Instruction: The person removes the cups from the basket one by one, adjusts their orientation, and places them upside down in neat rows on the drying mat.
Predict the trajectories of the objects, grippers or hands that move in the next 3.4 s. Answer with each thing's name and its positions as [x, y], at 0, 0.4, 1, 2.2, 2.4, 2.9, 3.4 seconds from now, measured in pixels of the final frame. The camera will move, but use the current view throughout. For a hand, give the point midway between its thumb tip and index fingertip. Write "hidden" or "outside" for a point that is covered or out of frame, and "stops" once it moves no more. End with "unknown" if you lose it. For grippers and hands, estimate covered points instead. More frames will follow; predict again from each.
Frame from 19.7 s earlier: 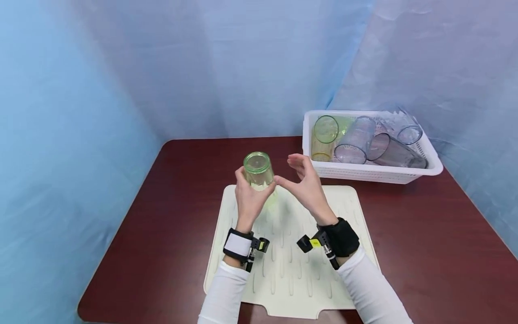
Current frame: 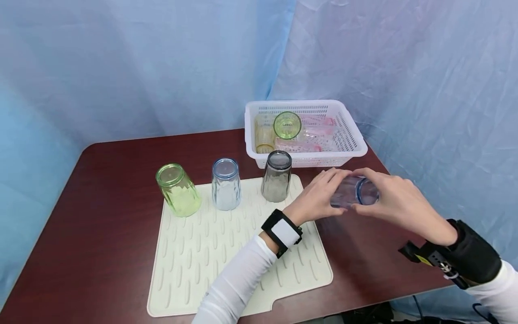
blue ribbed glass: [355, 192] [342, 192] [294, 203] [168, 221] [168, 224] [166, 225] [163, 228]
left hand: [350, 191] [335, 194] [293, 205] [170, 221] [169, 222] [163, 219] [154, 196]
right hand: [356, 192] [342, 190] [322, 203] [296, 223] [291, 226] [256, 233] [258, 198]

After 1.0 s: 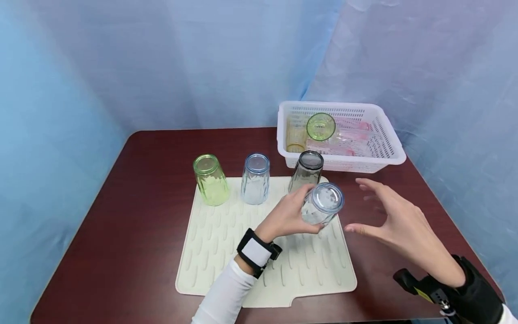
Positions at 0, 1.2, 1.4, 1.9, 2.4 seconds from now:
blue ribbed glass: [322, 204] [200, 209] [200, 211] stops
left hand: [321, 206] [202, 208] [201, 209] [196, 206] [192, 183]
right hand: [353, 206] [324, 224] [317, 227] [282, 229] [287, 195]

